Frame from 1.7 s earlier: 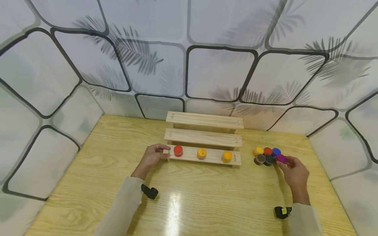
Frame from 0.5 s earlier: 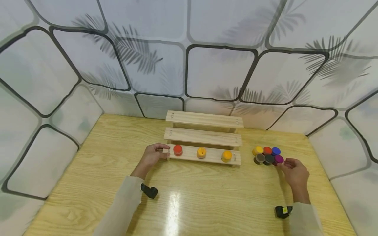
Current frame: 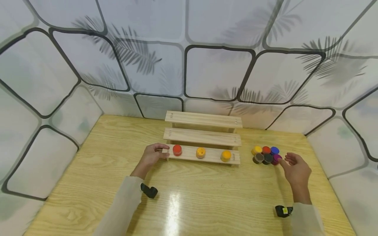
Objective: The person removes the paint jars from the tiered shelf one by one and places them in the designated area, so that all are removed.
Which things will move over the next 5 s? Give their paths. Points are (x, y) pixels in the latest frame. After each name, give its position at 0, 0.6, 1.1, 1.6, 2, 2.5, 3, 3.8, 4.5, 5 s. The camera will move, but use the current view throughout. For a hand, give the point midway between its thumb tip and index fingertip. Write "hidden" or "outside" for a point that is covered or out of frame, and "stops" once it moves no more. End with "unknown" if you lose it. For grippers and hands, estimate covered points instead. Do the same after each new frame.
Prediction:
yellow-orange paint jar: (226, 156) (226, 156) (226, 156) (226, 156) (226, 156) (226, 155) (226, 155) (238, 154) (254, 158) (260, 164)
right hand: (283, 156) (270, 149) (254, 149) (240, 150) (232, 153) (226, 155) (225, 156) (239, 155) (254, 159) (260, 165)

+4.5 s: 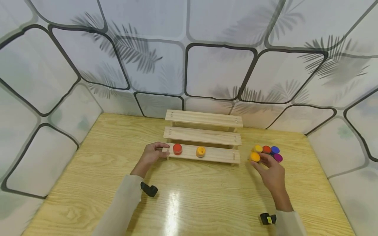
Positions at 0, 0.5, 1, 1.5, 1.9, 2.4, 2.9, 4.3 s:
yellow-orange paint jar: (255, 157) (261, 164) (261, 165) (261, 165) stops
right hand: (254, 158) (260, 164) (261, 166) (261, 167) (262, 166) (259, 157) (240, 150) (201, 151)

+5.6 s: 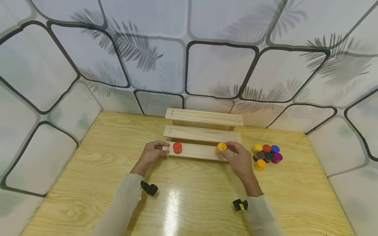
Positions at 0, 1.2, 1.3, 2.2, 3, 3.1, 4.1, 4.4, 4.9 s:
yellow-orange paint jar with marked lid: (221, 148) (260, 155) (262, 156) (275, 163) (270, 164) (270, 165) hidden hidden (270, 165)
right hand: (222, 148) (260, 155) (262, 156) (276, 162) (270, 165) (270, 165) (265, 148) (251, 143) (223, 140)

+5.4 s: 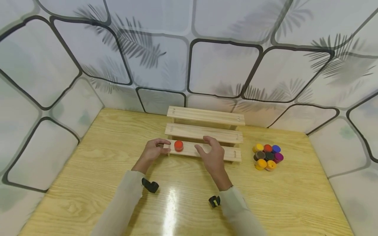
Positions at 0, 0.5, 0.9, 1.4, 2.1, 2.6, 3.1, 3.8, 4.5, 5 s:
red paint jar: (178, 146) (178, 146) (179, 146) (178, 146) (191, 145) (204, 145) (223, 144) (248, 150) (271, 158) (284, 161)
right hand: (199, 141) (182, 143) (179, 145) (178, 147) (191, 145) (205, 145) (223, 145) (249, 151) (272, 158) (285, 162)

